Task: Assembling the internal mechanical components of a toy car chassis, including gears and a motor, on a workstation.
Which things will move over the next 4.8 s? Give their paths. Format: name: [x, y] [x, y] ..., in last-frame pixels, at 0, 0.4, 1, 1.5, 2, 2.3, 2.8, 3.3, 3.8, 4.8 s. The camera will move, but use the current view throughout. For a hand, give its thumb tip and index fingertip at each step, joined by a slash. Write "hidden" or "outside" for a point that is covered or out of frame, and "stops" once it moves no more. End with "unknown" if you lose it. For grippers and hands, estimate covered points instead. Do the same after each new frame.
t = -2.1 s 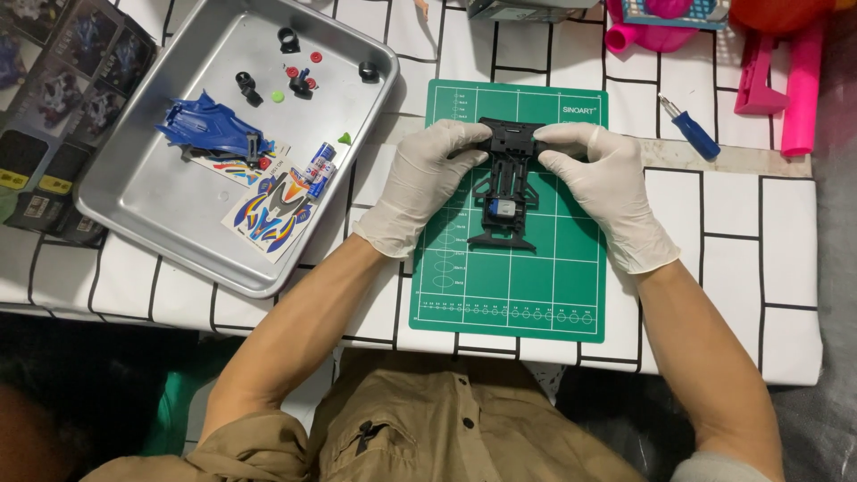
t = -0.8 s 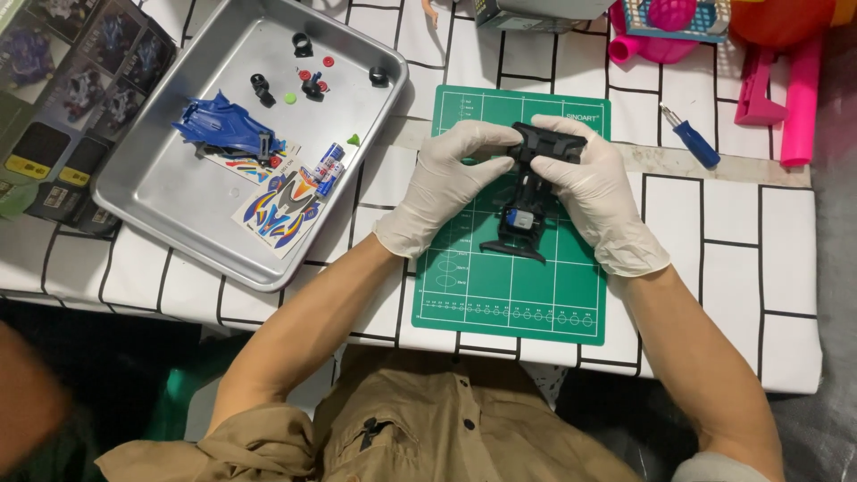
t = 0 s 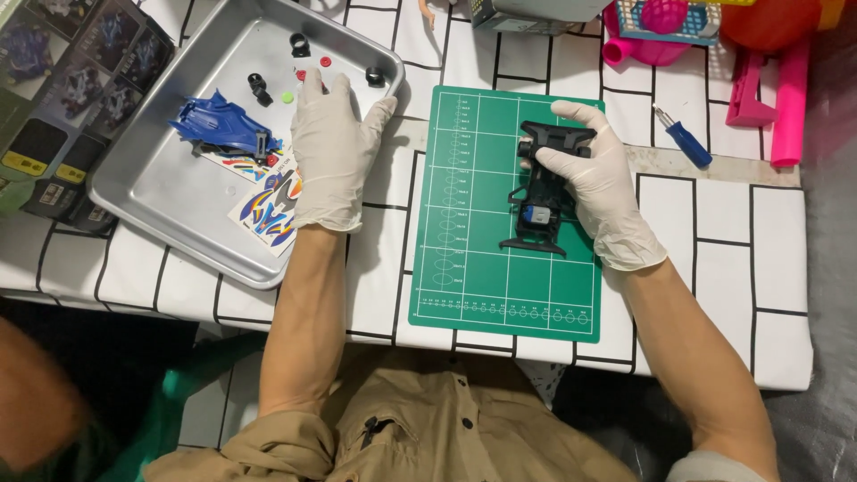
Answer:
small black wheel: hidden hidden [507, 143] [524, 145] [523, 147] stops
left hand: [390, 97]/[348, 101] [376, 95]/[354, 80] [513, 156]/[519, 121] [534, 161]/[529, 124] [532, 159]/[527, 124] [527, 160]/[521, 127] [524, 162]/[518, 132] stops

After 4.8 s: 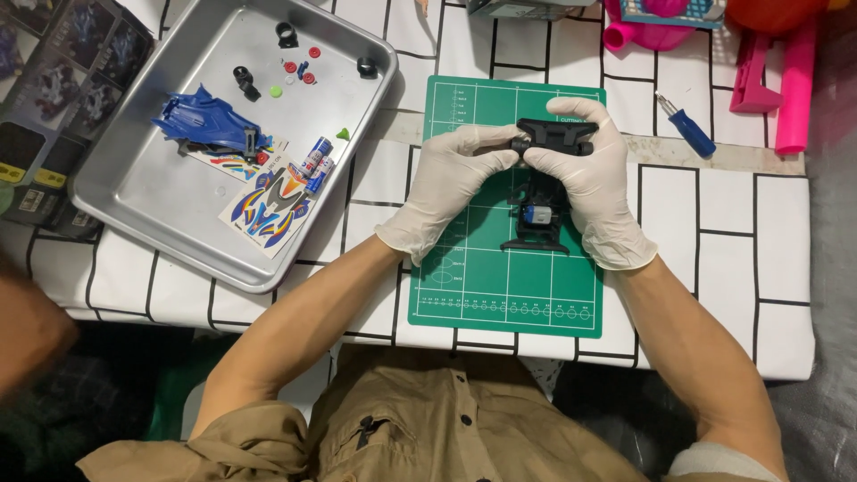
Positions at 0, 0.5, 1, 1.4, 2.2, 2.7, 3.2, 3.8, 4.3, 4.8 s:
left hand: [522, 157]/[515, 126] [522, 155]/[519, 131] [520, 157]/[518, 128] [524, 160]/[519, 125] [531, 151]/[522, 117] [521, 148]/[518, 123] [519, 158]/[510, 135] [512, 144]/[513, 123] [511, 156]/[512, 138] [517, 155]/[509, 134]

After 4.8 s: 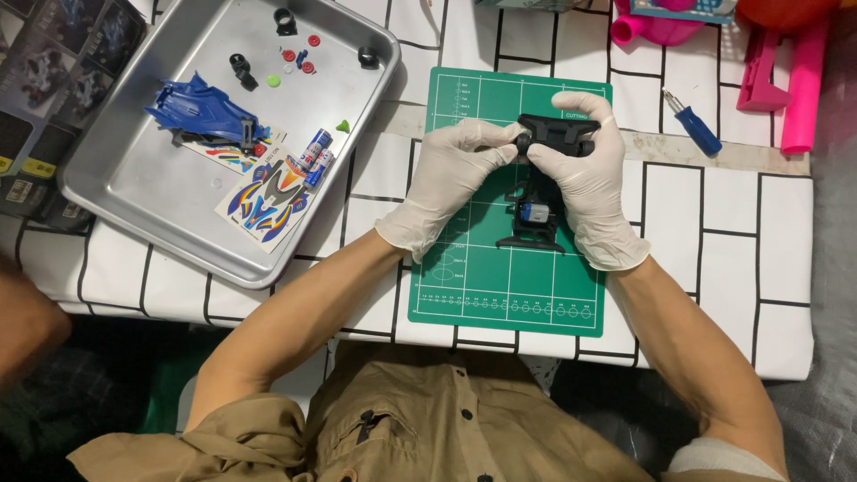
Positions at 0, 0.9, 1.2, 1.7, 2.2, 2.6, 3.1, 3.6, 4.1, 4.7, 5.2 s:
black toy car chassis: [541, 183] [541, 185] [541, 182] [536, 177] [522, 168] [518, 174] stops
small black wheel: [522, 141] [522, 142] [522, 139] [518, 132] [503, 125] [495, 133] stops
blue car body shell: [202, 110] [202, 110] [202, 110] [202, 110] [202, 110] [202, 110] [202, 110] [202, 110] [219, 123] [227, 81] [216, 104]
multicolored striped sticker sheet: [230, 153] [230, 153] [230, 153] [230, 153] [230, 153] [230, 153] [230, 153] [230, 153] [230, 153] [230, 153] [199, 176]
left hand: [522, 151]/[514, 129] [525, 154]/[517, 130] [527, 150]/[518, 127] [524, 144]/[523, 110] [510, 133]/[504, 105] [501, 121]/[493, 100] [487, 110]/[491, 112] [154, 38]/[258, 58] [211, 136]/[247, 107] [247, 149]/[248, 96] [178, 146]/[221, 150]
right hand: [526, 146]/[564, 99] [526, 148]/[562, 107] [525, 147]/[565, 105] [526, 144]/[556, 97] [540, 134]/[560, 98] [540, 139]/[549, 108] [544, 138]/[547, 106] [545, 142]/[546, 112] [542, 144]/[542, 118] stops

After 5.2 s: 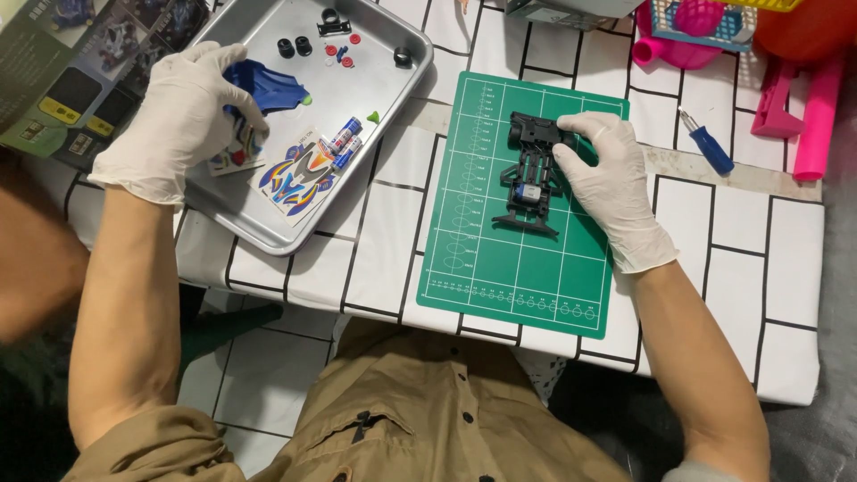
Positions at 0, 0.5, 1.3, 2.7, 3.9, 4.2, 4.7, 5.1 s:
blue car body shell: [264, 86] [264, 68] [259, 103] [304, 75] stops
blue and orange flame sticker sheet: [297, 175] [284, 142] [279, 161] stops
multicolored striped sticker sheet: [241, 147] [231, 153] [215, 162] [249, 142] stops
left hand: [224, 120]/[262, 128] [276, 152]/[293, 91] [237, 140]/[252, 115] [198, 106]/[191, 96] [541, 135]/[546, 118] [548, 145]/[545, 125] [516, 109]/[511, 122] [412, 55]/[398, 41]
right hand: [559, 148]/[559, 124] [558, 146]/[558, 123] [557, 148]/[557, 124] [560, 150]/[560, 123] [551, 147]/[557, 125] [562, 144]/[555, 133] [571, 144]/[561, 139] [584, 138]/[581, 133]

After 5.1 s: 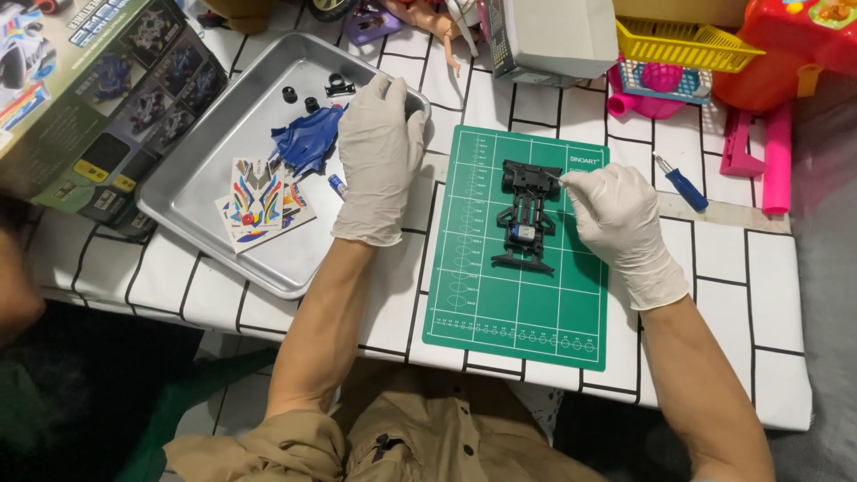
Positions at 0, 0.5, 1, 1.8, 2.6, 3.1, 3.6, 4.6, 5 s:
small black wheel: [312, 103] hidden hidden [535, 181] [535, 188] stops
thin metal axle: [553, 175] [555, 186] [544, 186] [548, 185] [546, 189] stops
left hand: [414, 116]/[402, 104] [303, 99]/[309, 104] [313, 74]/[316, 77] [539, 194]/[543, 163] [542, 200]/[545, 168] [542, 204]/[547, 171] stops
right hand: [571, 183]/[568, 178] [578, 185]/[570, 185] [564, 184]/[564, 185] [561, 183]/[557, 183] [561, 188]/[555, 187] [558, 189]/[554, 189] [556, 199]/[544, 196] stops

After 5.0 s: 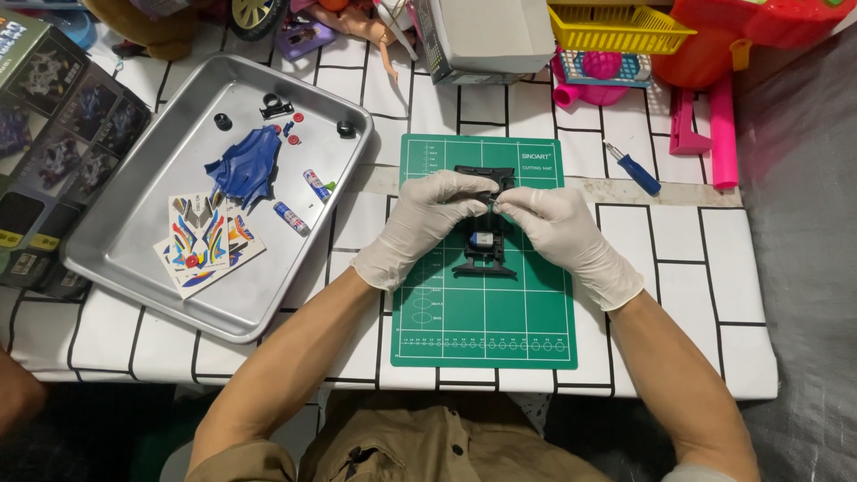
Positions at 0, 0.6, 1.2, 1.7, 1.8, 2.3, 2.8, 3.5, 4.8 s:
left hand: [494, 209]/[496, 182] [492, 207]/[491, 181] [494, 209]/[497, 182] [495, 212]/[494, 181] [497, 216]/[494, 186] [497, 211]/[498, 183] [492, 209]/[494, 185] [494, 217]/[496, 190] [489, 211]/[490, 208]

